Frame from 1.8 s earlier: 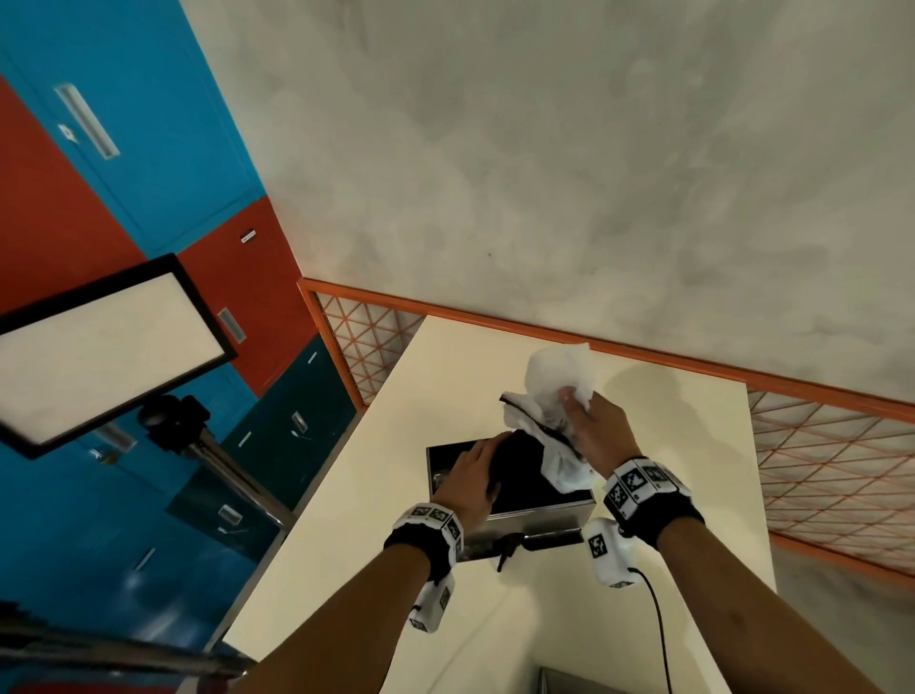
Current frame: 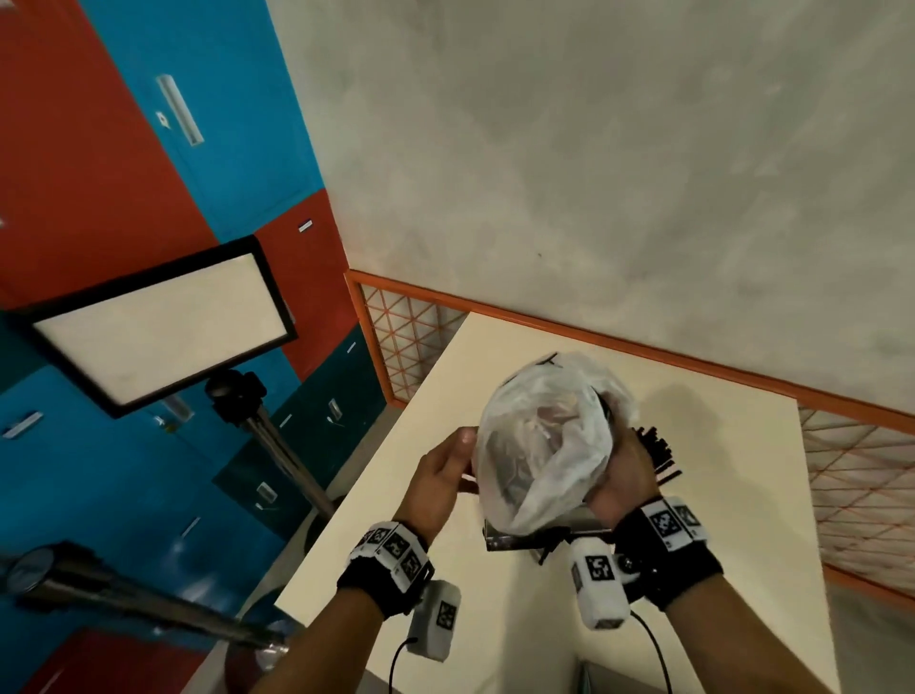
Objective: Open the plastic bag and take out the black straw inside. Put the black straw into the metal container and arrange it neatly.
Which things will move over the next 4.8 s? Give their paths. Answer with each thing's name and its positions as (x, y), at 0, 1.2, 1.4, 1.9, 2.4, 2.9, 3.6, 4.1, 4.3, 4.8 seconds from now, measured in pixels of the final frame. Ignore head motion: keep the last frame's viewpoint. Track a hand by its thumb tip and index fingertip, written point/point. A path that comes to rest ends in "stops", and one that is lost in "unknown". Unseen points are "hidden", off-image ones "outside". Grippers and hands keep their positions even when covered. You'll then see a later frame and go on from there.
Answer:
translucent white plastic bag: (546, 441) (393, 600) (394, 569) stops
bundle of black straws: (650, 454) (650, 454) (650, 454) (596, 454) (592, 445) (578, 443) (589, 441) (617, 432) (606, 442) (598, 451)
left hand: (469, 432)/(497, 443) (340, 601)/(321, 597) (376, 552)/(359, 523) (566, 495)/(530, 427) (577, 495)/(534, 432) (574, 490)/(532, 431) (569, 494)/(539, 428) (574, 478)/(561, 410) (558, 489)/(557, 423) (564, 487)/(541, 434)
right hand: (603, 401)/(571, 408) (487, 592)/(487, 599) (540, 583)/(536, 590) (629, 502)/(650, 490) (593, 481)/(610, 468) (565, 490)/(566, 471) (574, 467)/(583, 457) (600, 441)/(601, 432) (582, 457)/(581, 447) (617, 440)/(639, 435)

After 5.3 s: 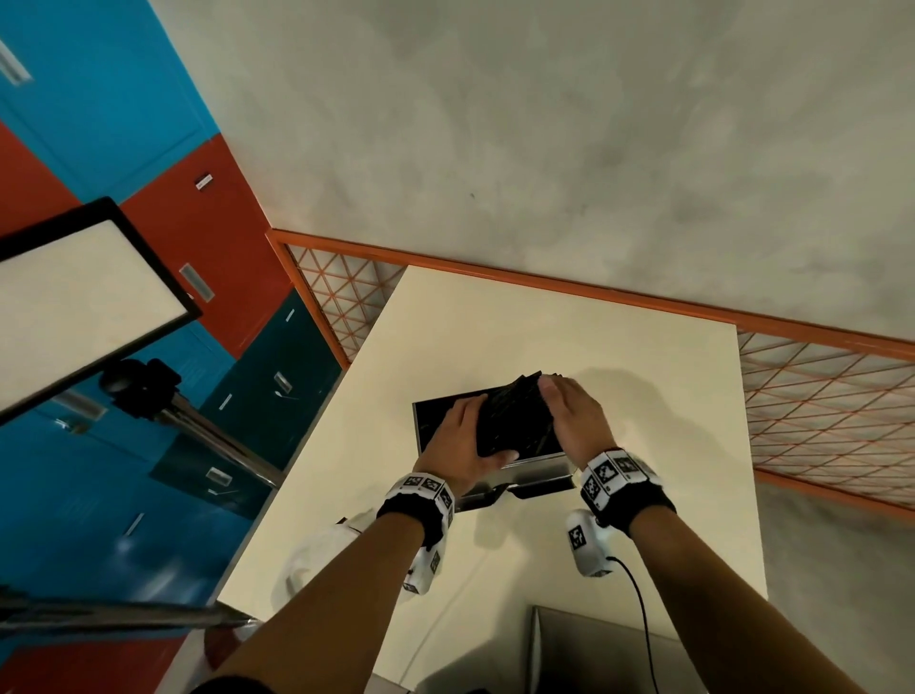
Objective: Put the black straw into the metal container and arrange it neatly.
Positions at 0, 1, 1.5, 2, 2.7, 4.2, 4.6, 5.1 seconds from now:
bundle of black straws: (516, 416) (533, 413) (532, 411) (536, 410) (539, 409) (518, 412) (522, 409) (527, 419)
left hand: (515, 450)/(484, 394) (500, 441)/(485, 395) (509, 448)/(491, 397) (511, 451)/(499, 386) (500, 447)/(517, 389) (524, 459)/(489, 388) (517, 454)/(500, 383) (498, 450)/(510, 388)
right hand: (547, 380)/(538, 380) (507, 453)/(512, 471) (528, 424)/(526, 439) (516, 408)/(505, 448) (540, 428)/(539, 449) (511, 406)/(529, 395) (529, 391)/(529, 405) (567, 390)/(572, 382)

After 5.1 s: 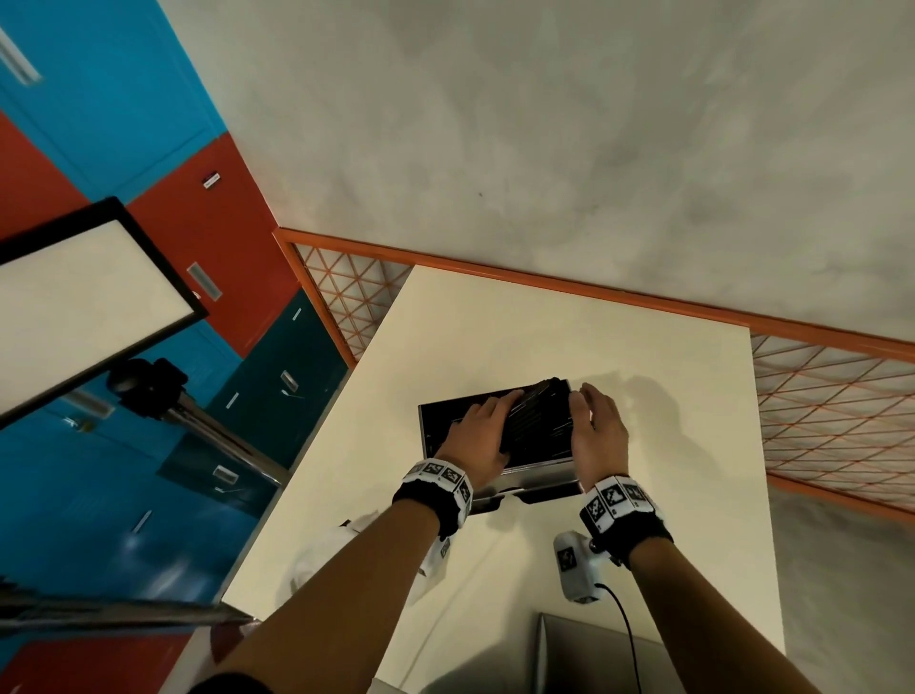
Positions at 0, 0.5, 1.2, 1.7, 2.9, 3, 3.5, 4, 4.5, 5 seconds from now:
bundle of black straws: (535, 424) (522, 423) (516, 429) (512, 431) (511, 449) (510, 451) (530, 473) (540, 507) (542, 519) (511, 439)
rectangular metal container: (503, 455) (503, 455) (503, 455) (503, 455) (506, 456) (505, 457) (507, 465) (518, 481) (517, 490) (502, 451)
pair of black straws: hidden hidden hidden hidden (476, 410) (476, 410) (476, 410) (488, 416) (476, 402) (511, 319)
left hand: (505, 455)/(517, 392) (526, 459)/(495, 396) (476, 457)/(508, 396) (508, 452)/(511, 403) (527, 505)/(506, 439) (525, 507)/(505, 440) (516, 521)/(506, 454) (515, 555)/(515, 486) (512, 557)/(514, 492) (512, 496)/(503, 432)
right hand: (577, 395)/(581, 387) (556, 387)/(567, 374) (547, 391)/(556, 376) (543, 390)/(543, 382) (525, 477)/(529, 456) (525, 475)/(527, 457) (525, 404)/(529, 412) (496, 414)/(509, 418) (465, 391)/(461, 405) (524, 309)/(506, 294)

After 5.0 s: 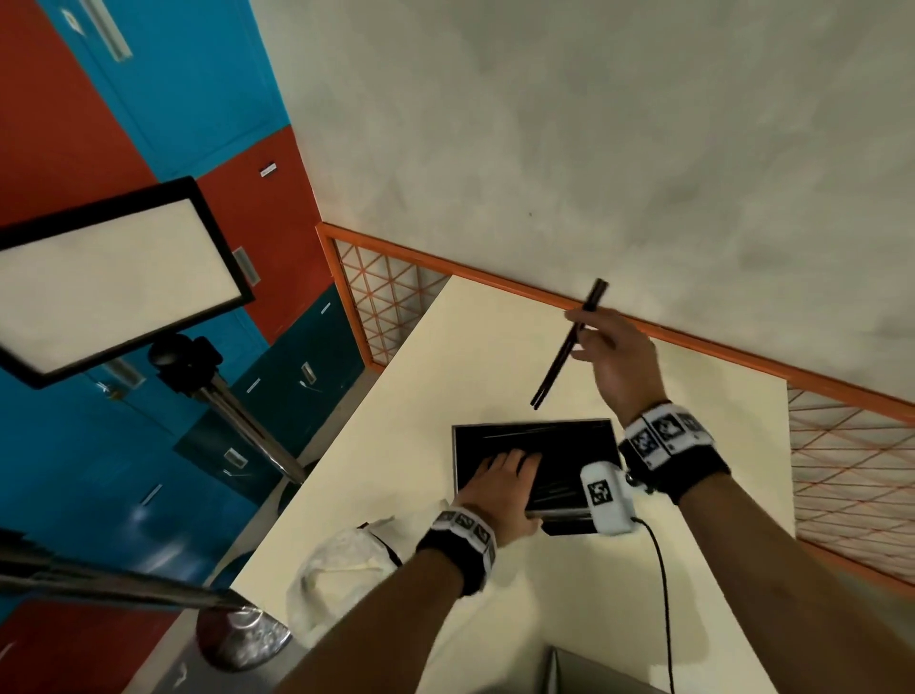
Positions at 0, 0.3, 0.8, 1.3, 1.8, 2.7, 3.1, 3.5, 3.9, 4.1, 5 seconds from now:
bundle of black straws: (545, 462) (552, 451) (559, 450) (538, 447) (548, 462) (545, 485) (547, 493) (553, 496) (554, 494) (554, 487) (552, 477)
pair of black straws: (569, 343) (626, 397) hidden hidden hidden hidden hidden hidden hidden hidden hidden
left hand: (540, 521)/(536, 454) (560, 497)/(526, 438) (539, 465)/(541, 434) (567, 500)/(535, 423) (565, 516)/(540, 453) (567, 533)/(538, 474) (565, 539)/(539, 485) (564, 539)/(539, 481) (565, 539)/(540, 460) (567, 535)/(540, 441) (569, 518)/(536, 448)
right hand: (583, 334)/(567, 317) (625, 410)/(615, 391) (605, 416)/(598, 417) (547, 443)/(551, 444) (568, 460)/(574, 462) (554, 475)/(555, 456) (548, 461)/(560, 451) (544, 461)/(549, 454) (551, 462)/(553, 462) (560, 462)/(555, 451) (571, 437)/(560, 442)

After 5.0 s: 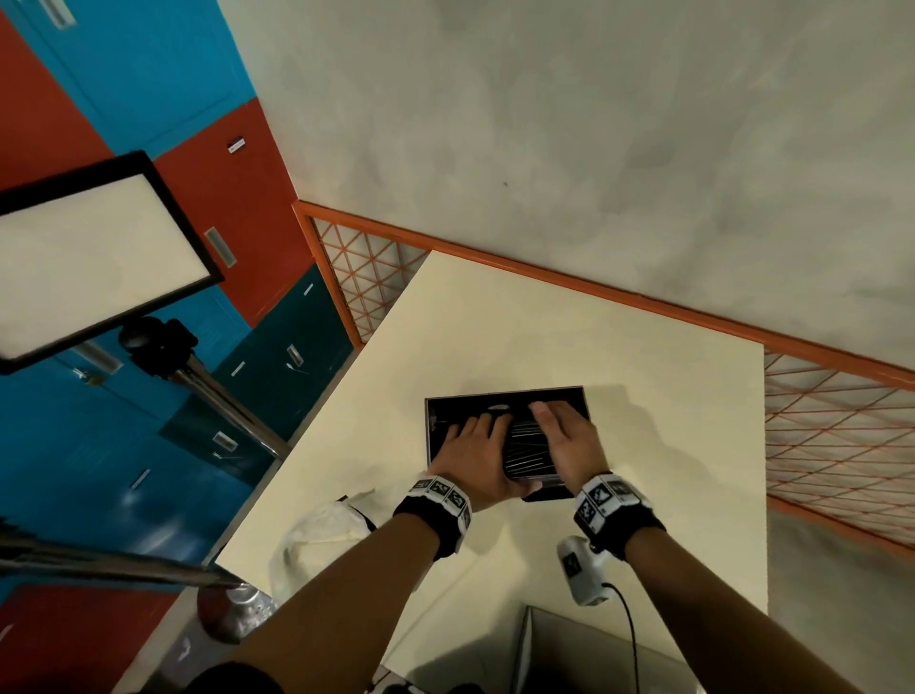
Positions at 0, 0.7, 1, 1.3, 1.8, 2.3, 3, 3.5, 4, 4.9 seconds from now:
bundle of black straws: (522, 445) (521, 442) (517, 462) (520, 466) (521, 470) (520, 467) (519, 468) (519, 468) (522, 470) (513, 455)
left hand: (538, 484)/(508, 418) (531, 488)/(510, 431) (531, 494)/(506, 449) (531, 494)/(505, 449) (533, 499)/(504, 457) (531, 500)/(507, 443) (524, 510)/(506, 436) (529, 508)/(509, 432) (524, 520)/(502, 442) (522, 513)/(502, 455)
right hand: (539, 404)/(530, 410) (533, 419)/(541, 429) (512, 434)/(503, 423) (513, 430)/(506, 416) (510, 433)/(499, 412) (508, 430)/(502, 424) (515, 437)/(513, 442) (500, 455)/(504, 433) (535, 523)/(513, 443) (526, 510)/(520, 459)

